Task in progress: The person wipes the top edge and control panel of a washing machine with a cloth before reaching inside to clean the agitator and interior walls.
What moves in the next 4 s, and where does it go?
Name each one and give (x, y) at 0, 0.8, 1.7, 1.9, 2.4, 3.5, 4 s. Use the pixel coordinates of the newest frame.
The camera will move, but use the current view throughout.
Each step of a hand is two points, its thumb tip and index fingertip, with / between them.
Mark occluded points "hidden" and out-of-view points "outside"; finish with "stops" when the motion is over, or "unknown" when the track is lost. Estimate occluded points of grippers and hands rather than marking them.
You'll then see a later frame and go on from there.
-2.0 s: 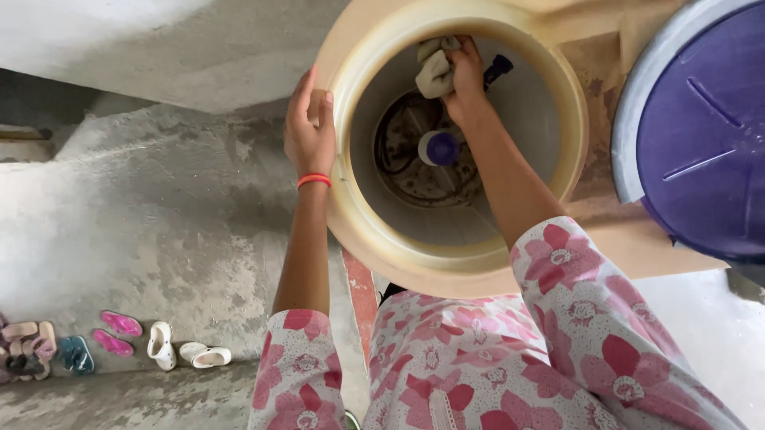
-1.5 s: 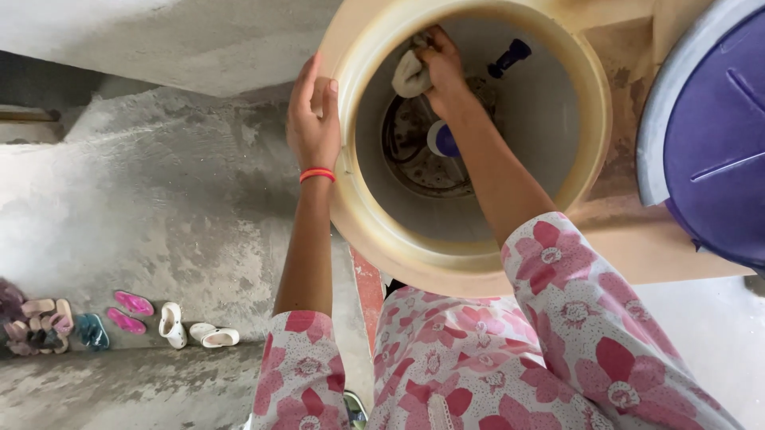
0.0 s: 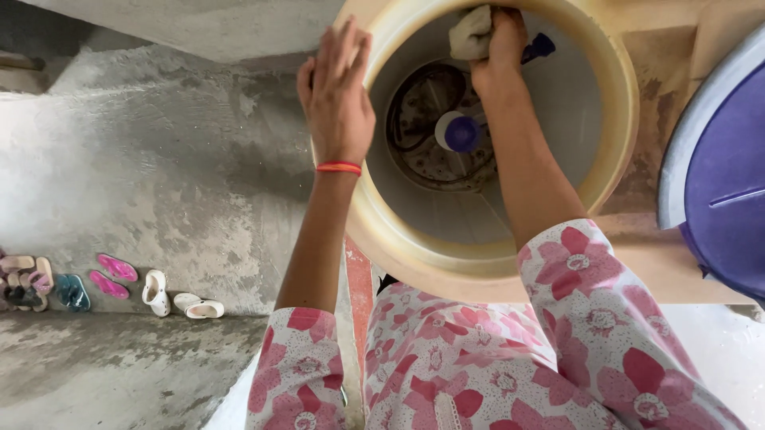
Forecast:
off-white cloth: (471, 33) (474, 45) (485, 34) (477, 36) (423, 82) (395, 182) (395, 182)
left hand: (359, 80)/(364, 33) (392, 63)/(412, 16) (392, 68)/(414, 13) (392, 72)/(415, 16) (401, 68)/(416, 22) (392, 71)/(418, 13) (399, 76)/(419, 12)
right hand: (498, 14)/outside (501, 19)/outside (520, 11)/(505, 3) (512, 13)/(497, 3) (426, 46)/(411, 31) (367, 148)/(364, 159) (365, 149)/(362, 158)

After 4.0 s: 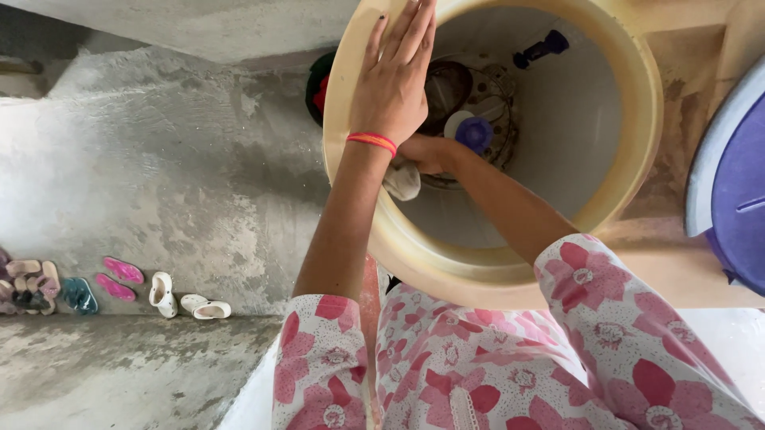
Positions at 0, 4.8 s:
off-white cloth: (402, 180) (558, 193)
right hand: (372, 146)/(368, 156) (541, 193)/(540, 195)

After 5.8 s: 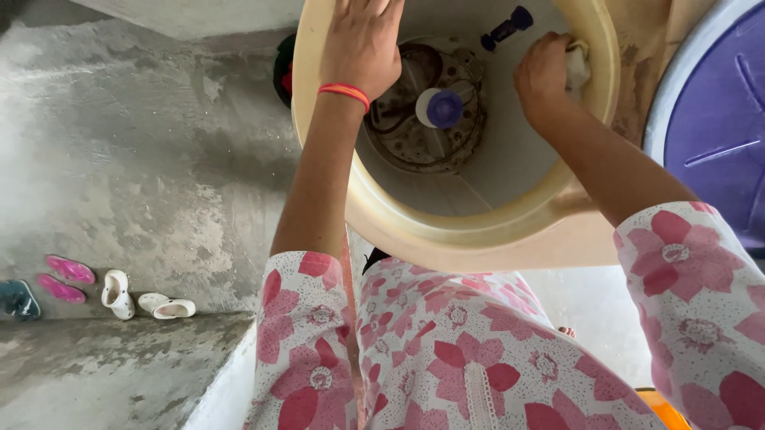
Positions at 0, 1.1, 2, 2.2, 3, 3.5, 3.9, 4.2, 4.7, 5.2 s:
off-white cloth: (576, 66) (572, 2) (578, 56) (572, 76) (572, 98) (574, 81) (575, 40) (576, 46) (571, 66) (533, 169)
right hand: (551, 94)/(547, 66) (546, 35)/(538, 18) (557, 84)/(548, 51) (538, 83)/(538, 58) (557, 109)/(545, 82) (548, 104)/(542, 70) (564, 74)/(557, 43) (552, 78)/(551, 50) (543, 103)/(538, 74) (514, 175)/(509, 168)

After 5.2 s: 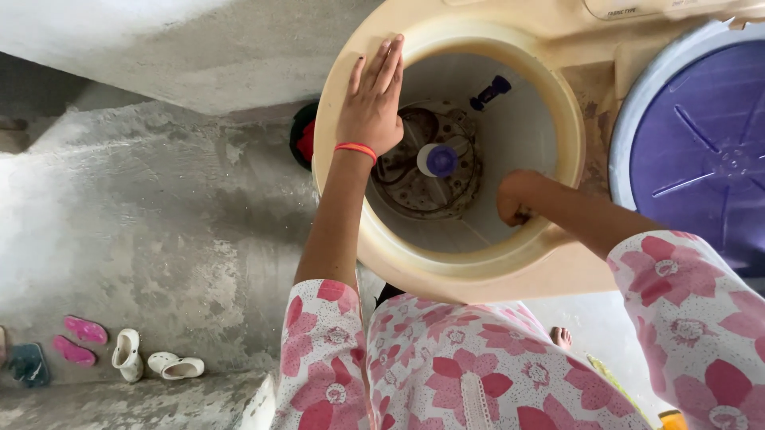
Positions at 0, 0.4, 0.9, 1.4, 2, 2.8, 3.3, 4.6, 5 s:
off-white cloth: (524, 216) (489, 235) (501, 236) (412, 236) (497, 239) (391, 219) (375, 181) hidden hidden
right hand: (507, 222)/(502, 216) (462, 260)/(455, 263) (461, 263)/(451, 265) (391, 243)/(376, 241) (450, 264)/(439, 266) (369, 214)/(357, 209) (374, 135)/(367, 127) (386, 86)/(379, 84) (376, 120)/(366, 111)

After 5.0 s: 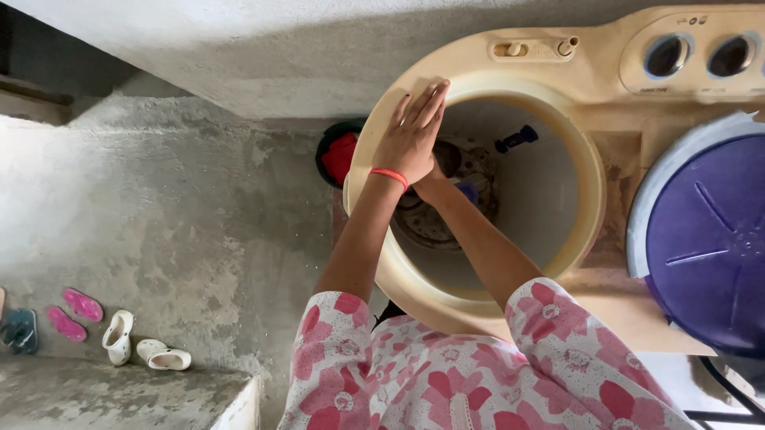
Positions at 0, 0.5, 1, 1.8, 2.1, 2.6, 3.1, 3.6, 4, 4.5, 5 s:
off-white cloth: hidden hidden hidden (401, 236) (418, 258) (402, 244) (431, 272) (405, 254) (465, 277) (418, 263) (497, 268)
left hand: (423, 140)/(443, 94) (421, 139)/(443, 96) (423, 136)/(445, 92) (415, 138)/(435, 92) (414, 137)/(432, 91) (417, 142)/(429, 91) (415, 140)/(425, 88) (414, 139)/(426, 88) (418, 137)/(429, 86) (415, 136)/(430, 85) (404, 122)/(427, 91)
right hand: (411, 145)/(403, 135) (432, 117)/(426, 115) (417, 133)/(410, 125) (382, 222)/(371, 218) (399, 257)/(391, 259) (381, 235)/(370, 232) (411, 277)/(402, 280) (386, 247)/(379, 248) (441, 288)/(431, 289) (401, 262)/(389, 259) (471, 291)/(461, 289)

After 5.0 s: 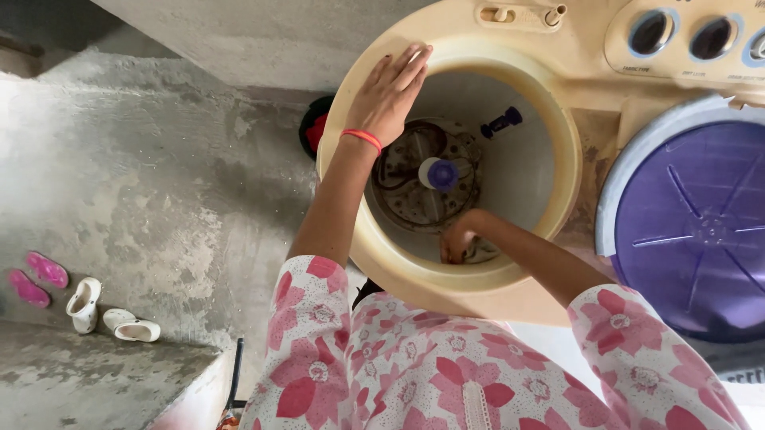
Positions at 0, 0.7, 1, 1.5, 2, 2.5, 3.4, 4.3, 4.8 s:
off-white cloth: (477, 250) (547, 175) (547, 188) (551, 164) (555, 179) (544, 191) (525, 213) (550, 181) (547, 190)
right hand: (451, 270)/(440, 269) (527, 215)/(522, 201) (536, 202)/(532, 186) (544, 179)/(540, 160) (540, 197)/(534, 182) (502, 242)/(493, 233) (481, 241)/(475, 231) (539, 208)/(529, 189) (523, 206)/(523, 194)

